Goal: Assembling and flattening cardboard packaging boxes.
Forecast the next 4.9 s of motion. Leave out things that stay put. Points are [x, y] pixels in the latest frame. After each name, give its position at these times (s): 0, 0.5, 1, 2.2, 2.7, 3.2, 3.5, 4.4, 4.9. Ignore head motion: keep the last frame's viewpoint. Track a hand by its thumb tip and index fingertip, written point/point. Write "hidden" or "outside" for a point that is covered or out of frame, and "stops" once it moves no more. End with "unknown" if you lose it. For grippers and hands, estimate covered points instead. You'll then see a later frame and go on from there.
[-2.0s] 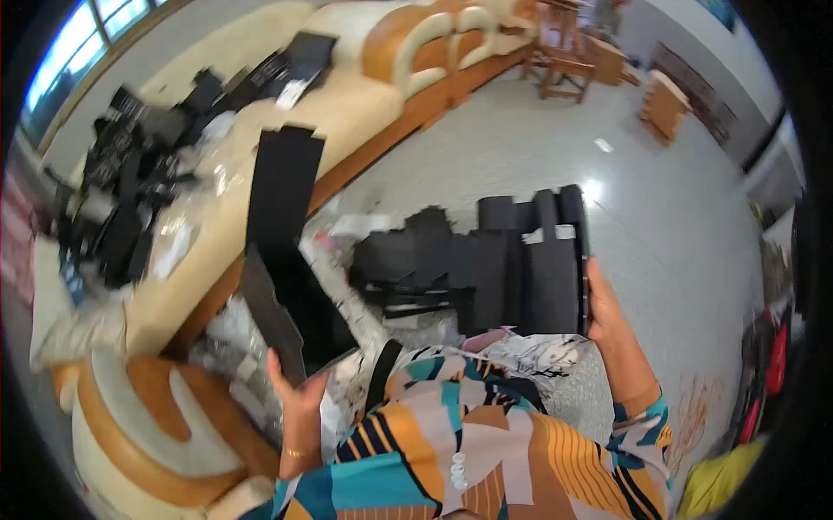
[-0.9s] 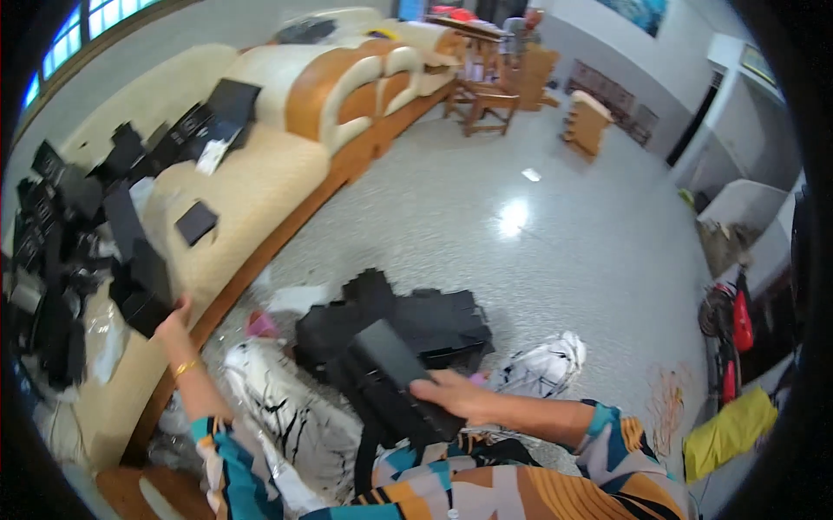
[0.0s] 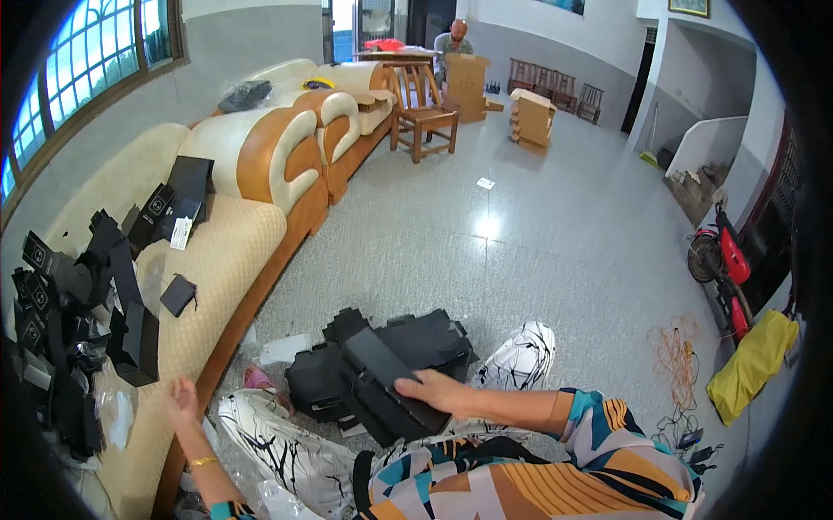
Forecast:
black cardboard insert with slots: [388, 385] [386, 362] [378, 360] [409, 395] [414, 391] [412, 376] [411, 395] [422, 397] [422, 397]
left hand: [176, 376]/[180, 371] [375, 400]/[377, 386] [394, 408]/[369, 390] [395, 419]/[378, 396] [385, 422]/[369, 395] [373, 418]/[349, 394] [344, 452]/[352, 419] [317, 444]/[340, 411] [319, 450]/[332, 409]
right hand: [399, 380]/[398, 392] [405, 390]/[412, 367] [396, 435]/[388, 399] [461, 400]/[417, 384] [465, 376]/[439, 367] [467, 362]/[465, 342] [488, 368]/[458, 337] [535, 358]/[481, 339] [531, 363]/[496, 343]

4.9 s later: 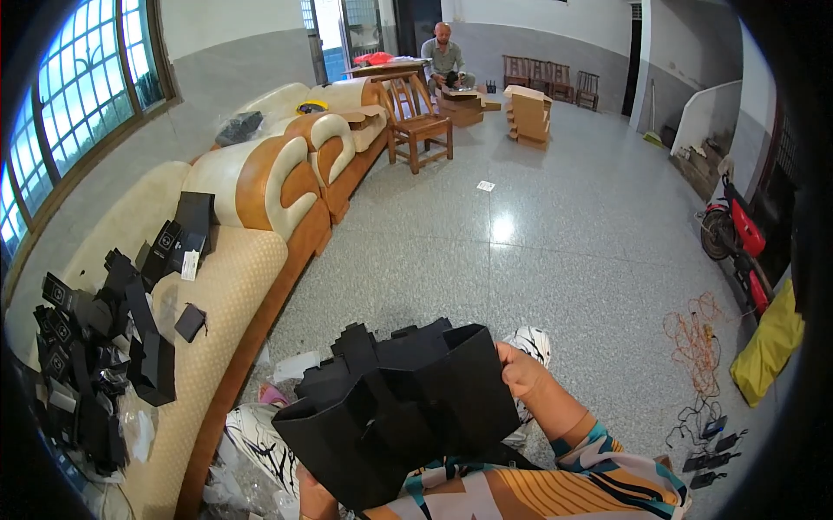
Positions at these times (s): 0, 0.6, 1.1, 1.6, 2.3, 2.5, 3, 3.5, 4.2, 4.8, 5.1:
black cardboard insert with slots: [396, 413] [393, 388] [388, 376] [380, 383] [348, 380] [362, 375] [341, 375] [351, 367] [370, 367] [395, 353] [393, 357]
left hand: [305, 462]/[319, 425] [308, 423]/[298, 408] [333, 422]/[326, 409] [350, 404]/[362, 389] [346, 402]/[348, 391] [342, 400]/[344, 387] [357, 410]/[350, 396] [333, 419]/[335, 398] [262, 428]/[265, 401] [335, 416]/[328, 400] [326, 399]/[328, 402]
right hand: [505, 377]/[471, 358] [487, 340]/[502, 337] [480, 360]/[474, 361] [452, 388]/[444, 380] [424, 373]/[425, 359] [428, 376]/[430, 369] [429, 380]/[433, 377] [451, 356]/[460, 369] [474, 339]/[486, 347] [490, 301]/[497, 304] [487, 308]/[494, 312]

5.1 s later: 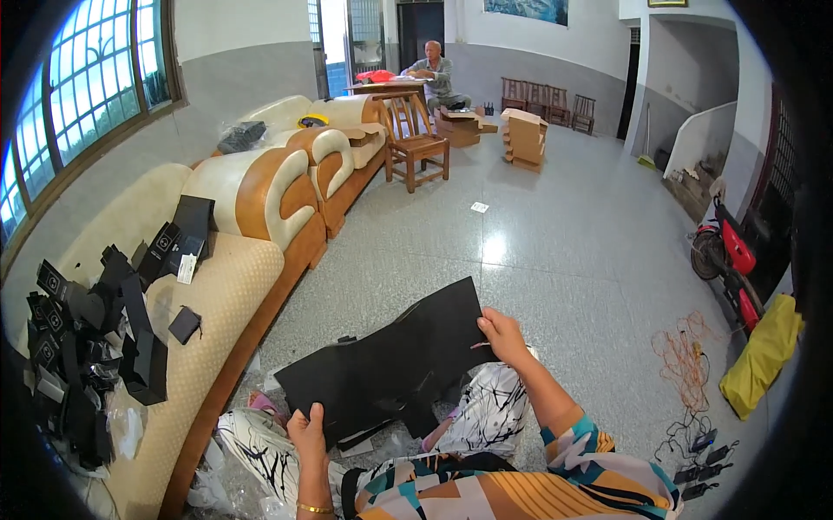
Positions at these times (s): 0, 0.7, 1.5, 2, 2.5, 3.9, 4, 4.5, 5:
black cardboard insert with slots: [388, 364] [385, 371] [384, 383] [378, 392] stops
left hand: [320, 402]/[322, 406] [308, 398]/[312, 413] [324, 387]/[320, 400] [322, 396]/[316, 411] [316, 398]/[312, 414] [380, 406]/[365, 383] [380, 406]/[364, 384] [366, 408]/[341, 388] unknown
right hand: [480, 320]/[485, 325] [465, 305]/[468, 316] [441, 343]/[449, 352] [427, 354]/[434, 363] [422, 355]/[428, 363] [394, 398]/[391, 371] unknown

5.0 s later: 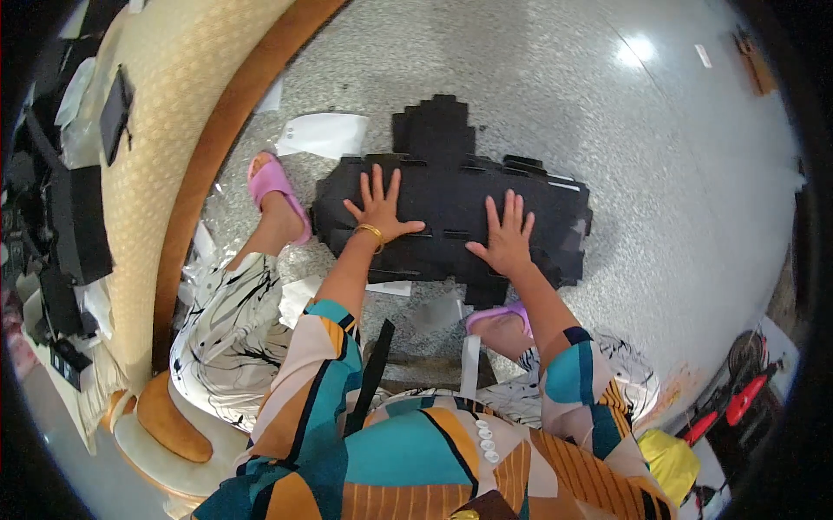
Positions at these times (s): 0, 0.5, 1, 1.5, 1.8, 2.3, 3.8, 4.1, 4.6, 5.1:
black cardboard box with long lid: [78, 224] [78, 224] [78, 224] [78, 224] [78, 224] [78, 224] [78, 224] [69, 219] [46, 279] [349, 492]
black cardboard insert with slots: [449, 214] [448, 213] [452, 215] [452, 212] [450, 214] [451, 215] [442, 199] stops
right hand: [473, 245]/[492, 199] [444, 209]/[463, 174] [482, 211]/[500, 179] [472, 209]/[498, 175] [451, 234]/[492, 186] [457, 230]/[492, 189] [554, 220]/[574, 196] [554, 257]/[561, 242] [551, 282]/[553, 268] outside

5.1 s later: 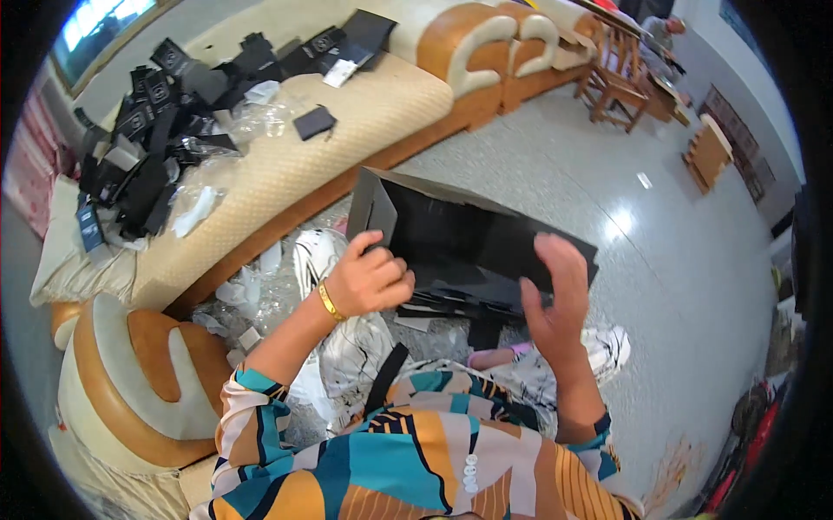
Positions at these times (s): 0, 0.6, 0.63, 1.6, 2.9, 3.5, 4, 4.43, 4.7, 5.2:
black cardboard box with long lid: [449, 240] [485, 284] [487, 285] [420, 268] [442, 290] [460, 286] [443, 281] [442, 301] stops
left hand: [400, 279]/[401, 282] [436, 295]/[421, 248] [436, 282]/[417, 231] [323, 230]/[323, 231] [395, 256]/[390, 243] [379, 263]/[387, 224] [371, 269]/[386, 257] [379, 298]/[391, 271] [370, 296]/[388, 274] [385, 306]/[395, 273]
right hand: [534, 278]/[542, 246] [547, 279]/[548, 269] [546, 280]/[548, 270] [536, 288]/[542, 283] [482, 305]/[489, 269] [515, 270]/[525, 271] [511, 322]/[512, 317] [467, 304]/[451, 282] [470, 308]/[454, 284] [465, 317]/[451, 285]

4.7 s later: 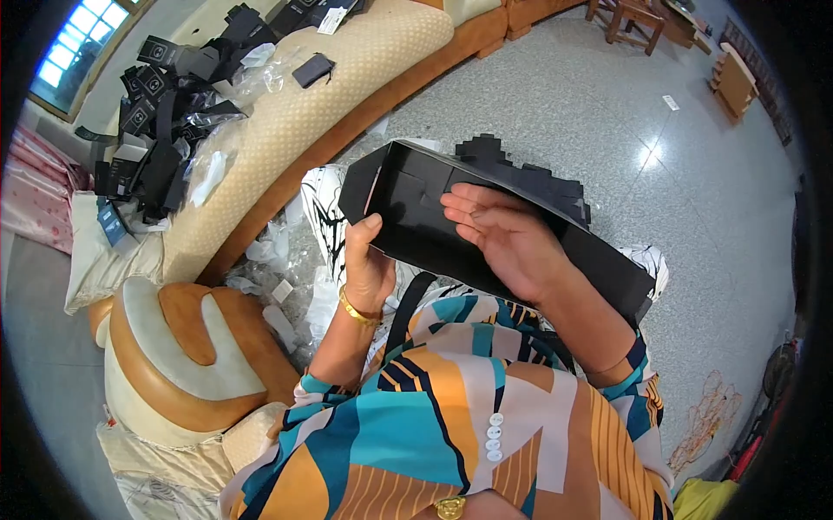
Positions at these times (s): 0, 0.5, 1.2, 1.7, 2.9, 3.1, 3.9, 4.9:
black cardboard box with long lid: [442, 211] [445, 218] [473, 214] [489, 200] [535, 180] [531, 176] [520, 209] [508, 241]
left hand: [368, 215]/[388, 192] [385, 223]/[395, 190] [412, 247]/[399, 184] [460, 248]/[400, 185] [460, 259]/[423, 180] [455, 255]/[425, 184] [441, 270]/[423, 198] [433, 267]/[409, 221]
right hand: [475, 214]/[457, 192] [473, 227]/[456, 195] [456, 238]/[450, 239] [516, 205]/[466, 189] [474, 239]/[466, 206] [475, 225]/[460, 205] [439, 266]/[437, 242] [420, 302]/[420, 278]

